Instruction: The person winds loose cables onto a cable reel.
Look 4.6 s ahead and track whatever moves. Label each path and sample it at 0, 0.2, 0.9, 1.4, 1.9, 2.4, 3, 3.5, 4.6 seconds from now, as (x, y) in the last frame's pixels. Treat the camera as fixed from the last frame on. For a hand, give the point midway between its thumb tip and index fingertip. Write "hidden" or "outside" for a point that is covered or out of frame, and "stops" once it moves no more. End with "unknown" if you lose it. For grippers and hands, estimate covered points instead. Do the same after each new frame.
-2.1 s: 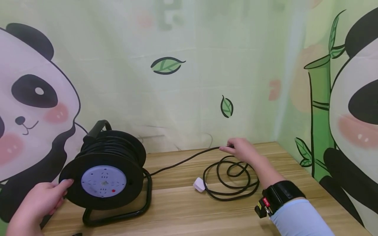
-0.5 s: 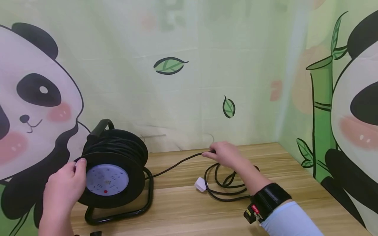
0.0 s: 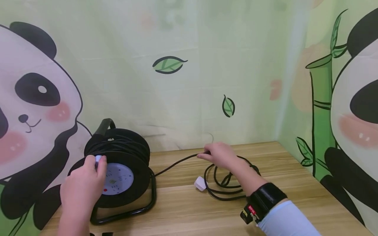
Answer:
left hand: (106, 160) (110, 160) (140, 164) (146, 175) (148, 183) (147, 184) (146, 184) (146, 184) (141, 191)
right hand: (200, 155) (198, 155) (179, 167) (168, 174) (159, 179) (164, 177) (203, 153) (215, 150) (200, 155)

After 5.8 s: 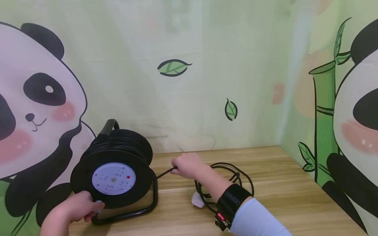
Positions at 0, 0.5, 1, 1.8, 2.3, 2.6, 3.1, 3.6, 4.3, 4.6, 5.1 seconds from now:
black cable with white plug: (221, 172) (222, 174) (218, 177) (209, 191) (210, 186) (214, 185) (222, 177) (230, 178) stops
left hand: (104, 203) (93, 197) (88, 192) (88, 194) (88, 195) (89, 195) (88, 194) (88, 193) (86, 191) (85, 186) (89, 174)
right hand: (175, 167) (169, 170) (161, 175) (190, 167) (203, 160) (208, 149) (233, 140) (235, 147) (234, 148) (229, 149) (219, 152)

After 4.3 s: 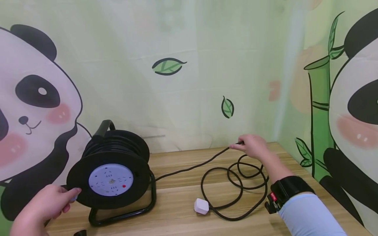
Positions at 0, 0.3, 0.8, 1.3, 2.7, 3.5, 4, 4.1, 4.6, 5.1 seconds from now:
black cable with white plug: (230, 177) (229, 177) (228, 178) (225, 180) (209, 187) (200, 186) (197, 188) (199, 188) (206, 183) (214, 176)
left hand: (83, 192) (81, 188) (85, 176) (95, 165) (129, 164) (146, 179) (147, 182) stops
right hand: (231, 146) (226, 147) (217, 150) (207, 154) (182, 164) (162, 175) (166, 174) (169, 172) (190, 161) (208, 149)

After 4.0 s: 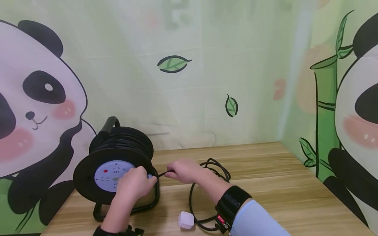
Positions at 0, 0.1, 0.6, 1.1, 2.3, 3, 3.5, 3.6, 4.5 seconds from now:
black cable with white plug: (201, 186) (202, 186) (210, 181) (218, 175) (232, 172) (233, 171) (229, 174) (227, 175) (217, 179)
left hand: (152, 179) (152, 179) (151, 180) (150, 181) (150, 182) (149, 184) (147, 190) (145, 192) (130, 200)
right hand: (170, 171) (173, 170) (193, 159) (212, 147) (230, 136) (226, 139) (219, 140) (216, 142) (201, 145)

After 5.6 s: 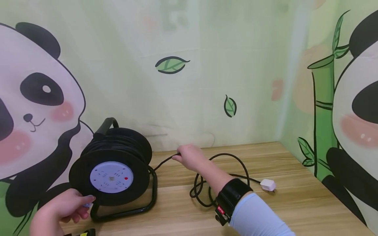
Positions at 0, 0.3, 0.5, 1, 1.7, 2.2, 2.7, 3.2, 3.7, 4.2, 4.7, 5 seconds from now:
black cable with white plug: (219, 174) (220, 175) (218, 175) (213, 175) (198, 180) (205, 176) (213, 167) (224, 165) (233, 163) (239, 167) (250, 164) (248, 164)
left hand: (97, 199) (91, 194) (88, 190) (88, 174) stops
right hand: (175, 156) (171, 161) (167, 165) (158, 171) (172, 166) (197, 161) (220, 149) (232, 144) (236, 139) (238, 135) (242, 126) (240, 129)

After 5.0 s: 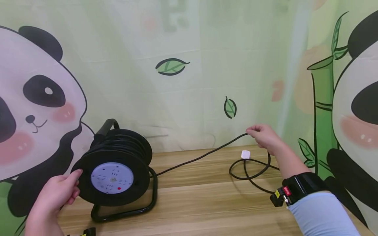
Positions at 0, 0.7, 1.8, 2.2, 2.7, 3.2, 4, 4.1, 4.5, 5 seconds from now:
black cable with white plug: (248, 165) (244, 166) (241, 169) (239, 169) (233, 170) (236, 166) (238, 168) (237, 168) (237, 170) (234, 169)
left hand: (87, 174) (89, 171) (112, 158) (127, 160) (139, 165) (145, 175) (145, 188) (144, 189) (142, 192) (142, 192)
right hand: (240, 130) (236, 141) (217, 148) (210, 151) (198, 156) (184, 161) (166, 172) (164, 173) (162, 175) (172, 171)

